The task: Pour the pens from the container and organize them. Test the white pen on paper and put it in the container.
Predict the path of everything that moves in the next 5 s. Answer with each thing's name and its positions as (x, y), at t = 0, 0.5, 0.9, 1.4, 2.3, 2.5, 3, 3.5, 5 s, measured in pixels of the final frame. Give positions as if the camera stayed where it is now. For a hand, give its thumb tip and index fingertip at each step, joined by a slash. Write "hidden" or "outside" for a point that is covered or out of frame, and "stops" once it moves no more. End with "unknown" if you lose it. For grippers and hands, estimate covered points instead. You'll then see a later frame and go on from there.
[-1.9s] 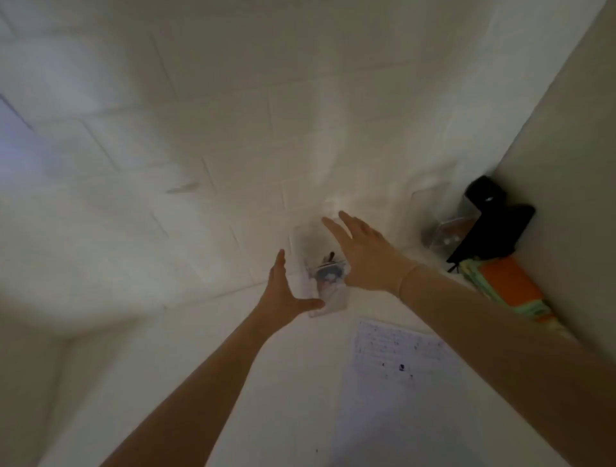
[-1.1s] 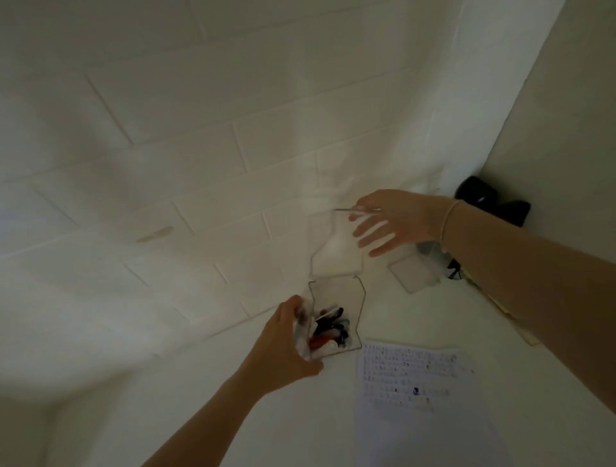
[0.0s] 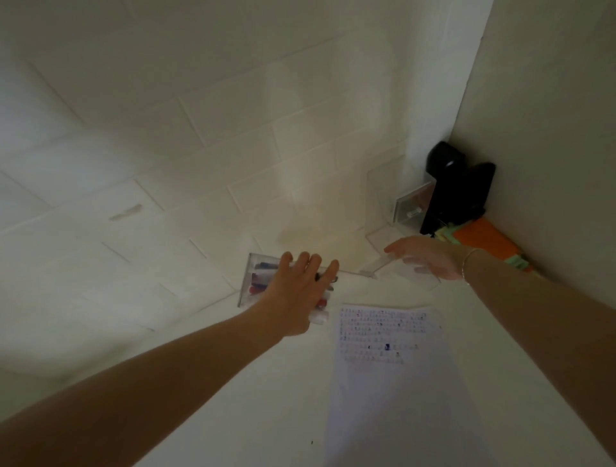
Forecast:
clear plastic container with hinged lid: (303, 286) (308, 267) (311, 261) (314, 253) (326, 234) (325, 235) (331, 236) stops
bunch of assorted pens: (289, 286) (378, 328) stops
thin white pen: hidden hidden (345, 372) (345, 372) (345, 372) (345, 372) (345, 372) (345, 372) (378, 335)
red pen: (284, 295) (489, 410) stops
left hand: (309, 306)/(338, 255) (309, 289)/(349, 244) (310, 284)/(355, 239) (321, 278)/(303, 217) (322, 267)/(306, 242) (322, 265)/(310, 243) (287, 290)/(290, 278) (332, 367)/(342, 368) (356, 351)/(360, 353)
right hand: (389, 256)/(385, 252) (393, 251)/(393, 250) (401, 246)/(396, 246) (364, 223)/(366, 226) (315, 204)/(328, 210) (317, 205)/(341, 205) (388, 204)/(386, 189) (383, 388)/(369, 375) (374, 345)/(372, 342)

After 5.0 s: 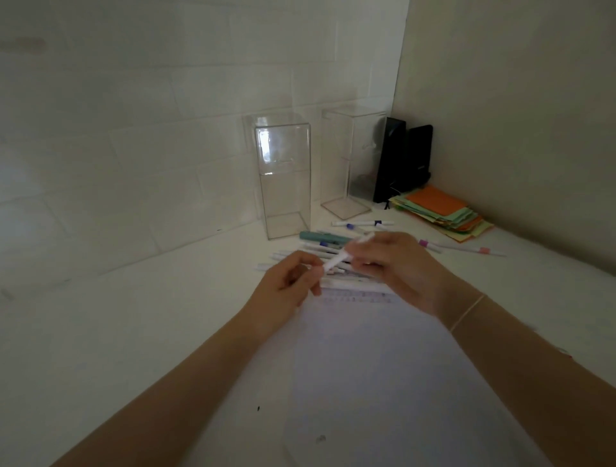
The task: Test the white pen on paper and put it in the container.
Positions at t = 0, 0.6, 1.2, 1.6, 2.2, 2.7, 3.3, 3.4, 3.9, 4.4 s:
thin white pen: (345, 255) (390, 267) (410, 240) (401, 264) (375, 281) (373, 281) (371, 278) (380, 276) (360, 261) (355, 252)
left hand: (320, 268)/(324, 271) (333, 345)/(331, 290) (350, 368)/(349, 298) (343, 354)/(344, 295) (342, 357)/(338, 297) (342, 357)/(339, 296) (340, 356)/(340, 294) (339, 354)/(341, 292) (340, 292)/(341, 302) (336, 287)/(334, 298)
right hand: (343, 250)/(339, 253) (401, 214)/(404, 234) (380, 231)/(379, 228) (360, 252)/(361, 257) (334, 292)/(341, 307) (335, 291)/(343, 306) (338, 290)/(348, 303) (341, 278)/(349, 295) (356, 246)/(372, 224) (350, 241)/(367, 205)

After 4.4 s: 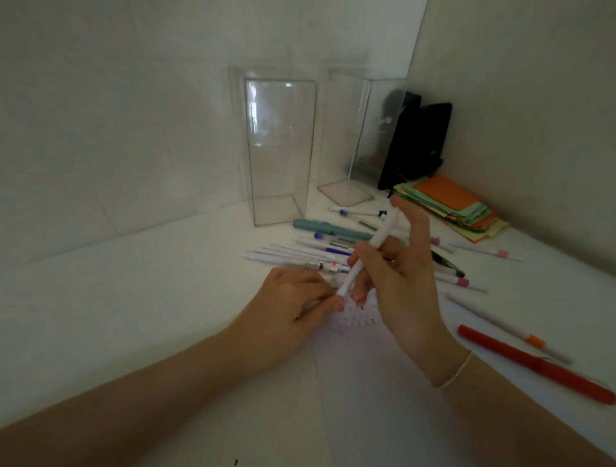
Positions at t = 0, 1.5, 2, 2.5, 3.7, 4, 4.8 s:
clear plastic container with hinged lid: (279, 151) (289, 144) (294, 147) (306, 161) (313, 176) stops
thin white pen: (369, 253) (304, 47) (304, 118) (292, 199) (305, 199) stops
thick white marker pen: (355, 287) (355, 287) (355, 287) (355, 287) (364, 280) (409, 215) (407, 259)
left hand: (341, 296)/(335, 306) outside/(272, 54) (249, 40)/(271, 82) (268, 49)/(288, 90) (366, 283)/(350, 267) (380, 247)/(374, 246) (324, 265)/(319, 266)
right hand: (362, 239)/(387, 195) (299, 14)/(293, 1) (294, 96)/(300, 72) (284, 161)/(286, 168) (367, 297)/(374, 282) (384, 199)/(404, 209) (356, 262)/(363, 256)

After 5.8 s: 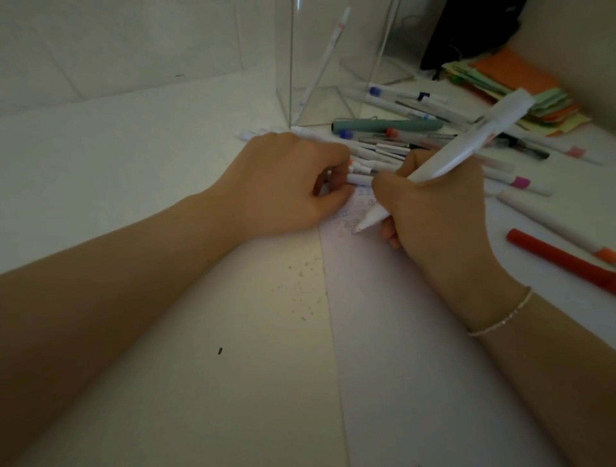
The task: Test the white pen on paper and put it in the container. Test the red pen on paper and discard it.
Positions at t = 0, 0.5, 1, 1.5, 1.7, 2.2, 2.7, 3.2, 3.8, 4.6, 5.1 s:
thick white marker pen: (446, 161) (441, 166) (472, 156) (425, 167) (408, 161) (385, 174) hidden outside outside hidden hidden
red pen: (564, 261) (564, 261) (564, 261) (564, 261) (564, 261) (564, 261) (564, 261) (564, 261) (564, 261) (605, 122) (590, 104)
left hand: (347, 184)/(330, 187) (348, 185)/(332, 187) (332, 171)/(350, 134) (343, 179)/(360, 153) (345, 170)/(366, 152) (355, 104)/(337, 186) outside outside outside (577, 142)/(551, 133) (510, 119)/(490, 175)
right hand: (375, 178)/(385, 190) (373, 183)/(383, 195) (431, 126)/(424, 131) (384, 145)/(384, 149) (434, 116)/(387, 139) (373, 141)/(378, 171) outside outside outside outside (515, 79)/(502, 108)

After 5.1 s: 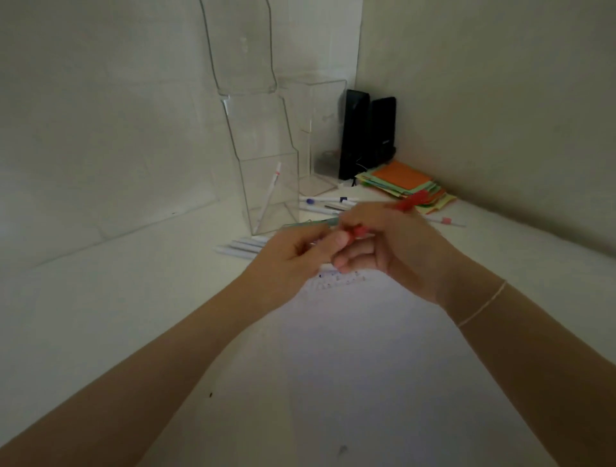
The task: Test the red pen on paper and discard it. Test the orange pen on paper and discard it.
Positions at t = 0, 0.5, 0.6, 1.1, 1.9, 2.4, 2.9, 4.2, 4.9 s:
red pen: (380, 218) (351, 239) (346, 249) (344, 262) (343, 263) (370, 252) (334, 251) outside hidden
left hand: (341, 232)/(342, 258) (302, 254)/(285, 259) (299, 258)/(284, 262) (297, 266)/(285, 270) (299, 266)/(282, 274) (299, 257)/(293, 260) (310, 258)/(310, 262) outside outside
right hand: (340, 214)/(336, 227) (311, 245)/(316, 253) (311, 255)/(316, 263) (306, 271)/(313, 282) (308, 271)/(313, 282) (345, 230)/(337, 239) (329, 224)/(310, 247) outside outside

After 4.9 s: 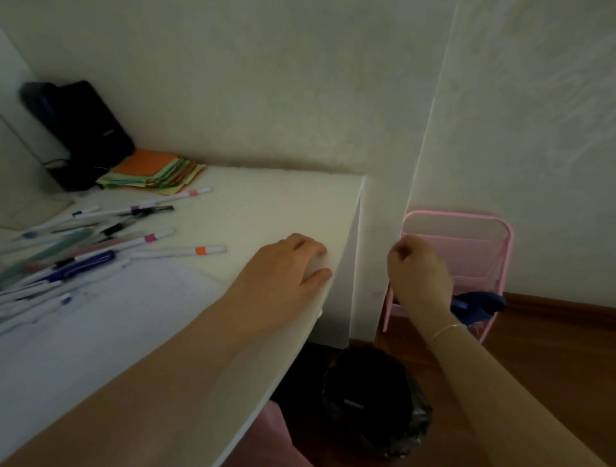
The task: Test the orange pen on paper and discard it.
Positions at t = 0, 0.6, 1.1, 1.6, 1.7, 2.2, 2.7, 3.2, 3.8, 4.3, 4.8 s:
white pen with orange band: (178, 252) (124, 241) (69, 229) (58, 219) (63, 205) (76, 286) (70, 289) (65, 296) (76, 279) (56, 278) (61, 277)
left hand: (330, 262)/(328, 246) (73, 297)/(87, 288) (17, 280)/(57, 268) (13, 261)/(56, 253) outside/(18, 261) (17, 303)/outside (6, 311)/(3, 324) outside/(0, 324) outside outside outside
right hand: (396, 249)/(391, 259) (150, 249)/(145, 235) (33, 221)/(41, 207) outside/(2, 247) outside/(3, 229) (29, 303)/(22, 316) (17, 312)/(20, 322) (12, 316)/(16, 333) (4, 287)/(14, 305) (13, 261)/outside (4, 270)/outside

